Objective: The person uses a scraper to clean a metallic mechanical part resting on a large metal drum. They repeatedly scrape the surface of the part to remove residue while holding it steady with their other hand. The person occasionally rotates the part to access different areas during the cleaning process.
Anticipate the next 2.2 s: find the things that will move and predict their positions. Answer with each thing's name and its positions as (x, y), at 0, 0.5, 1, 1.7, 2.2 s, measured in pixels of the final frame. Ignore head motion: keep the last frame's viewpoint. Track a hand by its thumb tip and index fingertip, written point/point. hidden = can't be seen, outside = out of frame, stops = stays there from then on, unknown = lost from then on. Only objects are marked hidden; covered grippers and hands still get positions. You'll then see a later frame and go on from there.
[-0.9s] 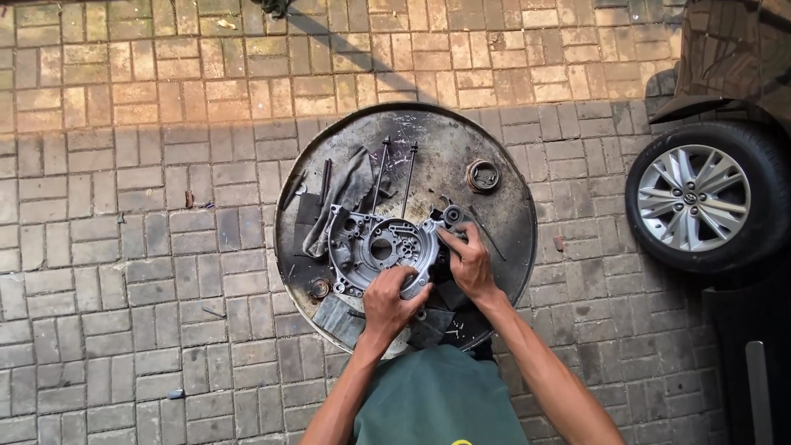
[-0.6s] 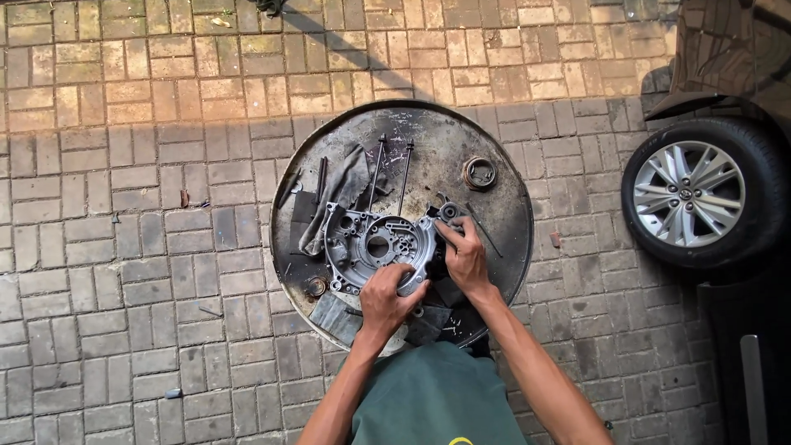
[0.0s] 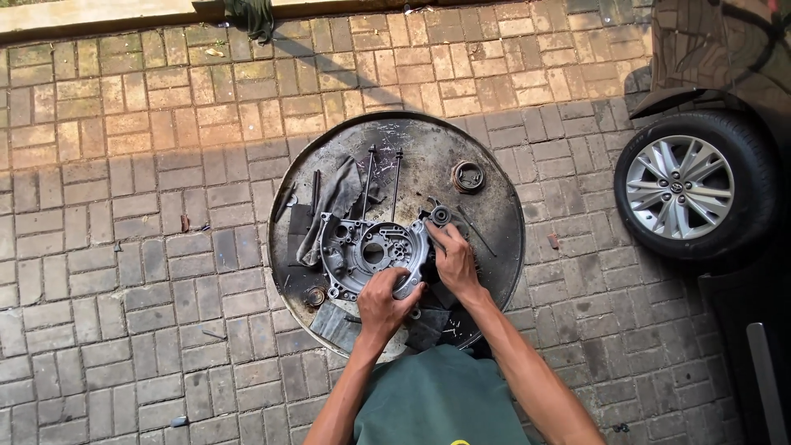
small thin metal scraper: (431, 227) (425, 229) (424, 228) (436, 248) (439, 309)
left hand: (421, 285)/(407, 276) (422, 284)/(407, 276) (422, 287)/(408, 277) (422, 284)/(408, 277) (398, 285)/(403, 269)
right hand: (438, 240)/(423, 228) (434, 241)/(416, 230) (438, 251)/(414, 227) (438, 280)/(432, 250) (439, 327)/(437, 294)

